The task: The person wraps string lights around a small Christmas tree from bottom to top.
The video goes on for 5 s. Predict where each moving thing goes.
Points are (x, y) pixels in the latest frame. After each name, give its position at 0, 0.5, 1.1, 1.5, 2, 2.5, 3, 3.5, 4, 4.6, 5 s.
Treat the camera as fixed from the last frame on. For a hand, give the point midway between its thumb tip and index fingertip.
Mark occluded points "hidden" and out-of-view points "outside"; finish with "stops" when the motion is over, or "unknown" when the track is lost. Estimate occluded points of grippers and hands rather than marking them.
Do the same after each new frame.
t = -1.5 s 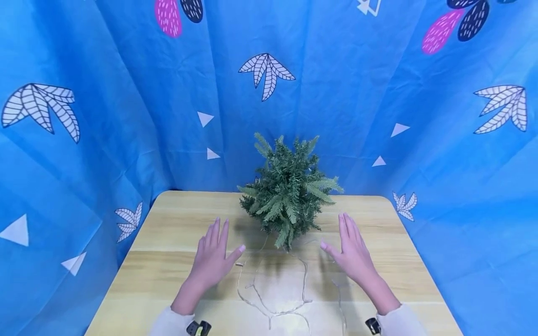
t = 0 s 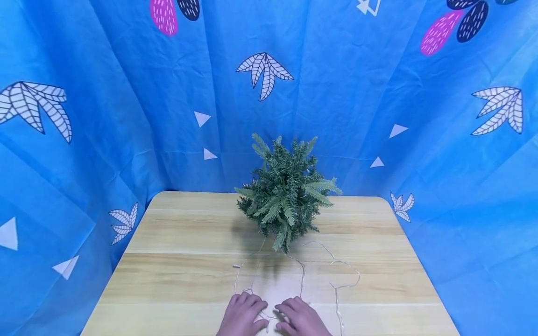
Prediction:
white string lights: (301, 291) (301, 299) (299, 293) (299, 285) (300, 284) (281, 285) (286, 281) (289, 283) (290, 282) (297, 289) (299, 280)
left hand: (264, 316) (264, 319) (264, 311) (258, 307) (267, 302) (257, 292) (244, 276) (237, 258) (233, 247) (230, 227) (235, 220)
right hand: (271, 318) (269, 327) (277, 320) (279, 305) (269, 306) (283, 292) (287, 289) (284, 296) (286, 292) (289, 269) (300, 257)

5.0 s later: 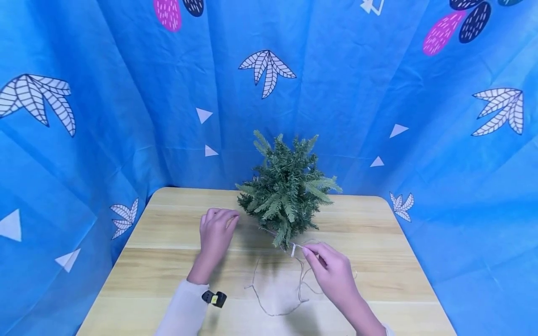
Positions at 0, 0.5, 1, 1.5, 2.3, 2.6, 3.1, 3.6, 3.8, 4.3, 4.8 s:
white string lights: (300, 273) (300, 269) (300, 270) (302, 270) (302, 269) (302, 270) (306, 272) (308, 272) (309, 271) (324, 264) (327, 253)
left hand: (236, 217) (242, 205) (242, 202) (247, 201) (251, 229) (285, 247) (308, 244) (313, 242) (314, 240) (314, 231) (316, 237)
right hand: (299, 254) (309, 245) (307, 245) (318, 242) (320, 242) (318, 243) (318, 246) (319, 246) (319, 246) (331, 254) (346, 250)

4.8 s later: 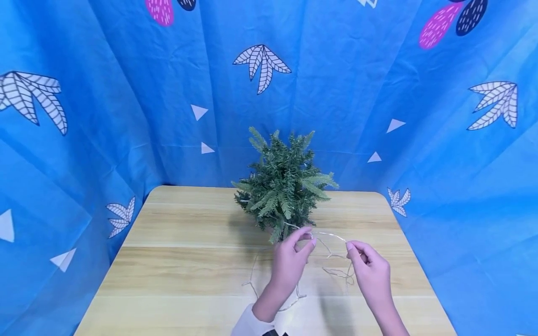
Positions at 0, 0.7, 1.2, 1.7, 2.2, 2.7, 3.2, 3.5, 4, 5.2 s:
white string lights: (324, 250) (330, 258) (330, 254) (332, 254) (333, 256) (338, 259) (341, 255) (344, 256) (345, 254) (353, 251)
left hand: (313, 235) (338, 237) (335, 228) (342, 225) (345, 214) (360, 211) (359, 204) (371, 211) (370, 212) (366, 201)
right hand: (344, 247) (340, 242) (349, 248) (351, 242) (354, 247) (355, 241) (367, 228) (369, 224) stops

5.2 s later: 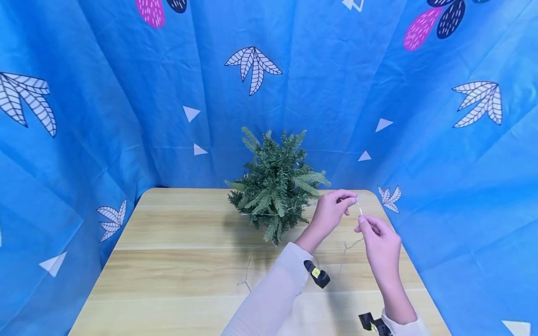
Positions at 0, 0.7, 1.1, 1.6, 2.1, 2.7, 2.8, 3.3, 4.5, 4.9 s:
white string lights: (345, 245) (344, 248) (346, 248) (344, 249) (340, 245) (337, 241) (338, 241) (338, 231) (335, 220) (339, 222)
left hand: (356, 197) (358, 200) (357, 199) (357, 196) (360, 196) (358, 197) (357, 195) (357, 183) (360, 144) (353, 126)
right hand: (358, 217) (359, 213) (363, 214) (360, 213) (360, 211) (356, 206) (355, 207) (360, 196) (356, 174) (351, 181)

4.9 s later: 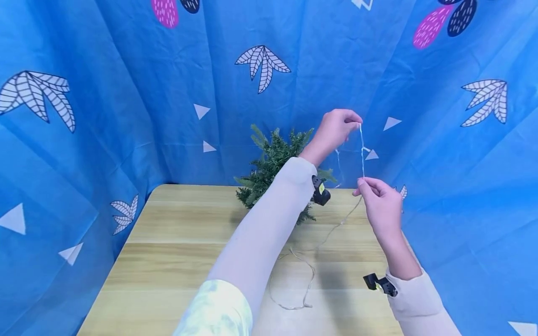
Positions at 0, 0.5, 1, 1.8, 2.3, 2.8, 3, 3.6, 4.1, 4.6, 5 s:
white string lights: (345, 218) (336, 210) (339, 206) (348, 201) (346, 201) (339, 186) (336, 181) (337, 179) (350, 200) (338, 197) (327, 198)
left hand: (360, 124) (364, 143) (366, 148) (334, 106) (315, 90) (301, 76) (298, 83) (283, 109) (282, 109) (275, 116) (267, 120)
right hand: (357, 178) (363, 160) (359, 156) (347, 171) (342, 181) (334, 184) (331, 185) (334, 182) (352, 173) (335, 169) (323, 168)

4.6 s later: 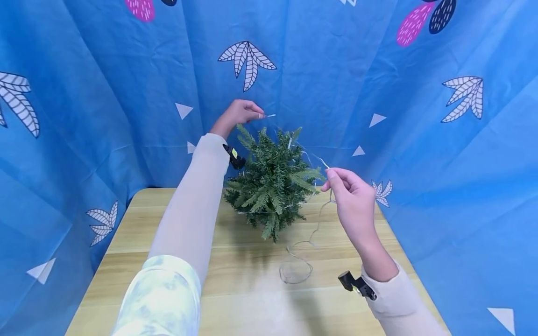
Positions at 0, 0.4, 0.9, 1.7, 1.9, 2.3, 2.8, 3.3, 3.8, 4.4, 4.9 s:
white string lights: (326, 198) (315, 199) (292, 192) (252, 197) (247, 199) (243, 199) (241, 205) (238, 216) (241, 223) (240, 223) (244, 224)
left hand: (260, 115) (252, 119) (241, 114) (234, 123) (233, 130) (229, 137) (226, 146) (226, 158) (230, 162) (217, 161) (223, 187)
right hand: (323, 172) (312, 171) (292, 171) (248, 203) (244, 206) (238, 205) (236, 211) (232, 224) (235, 235) (237, 234) (243, 233)

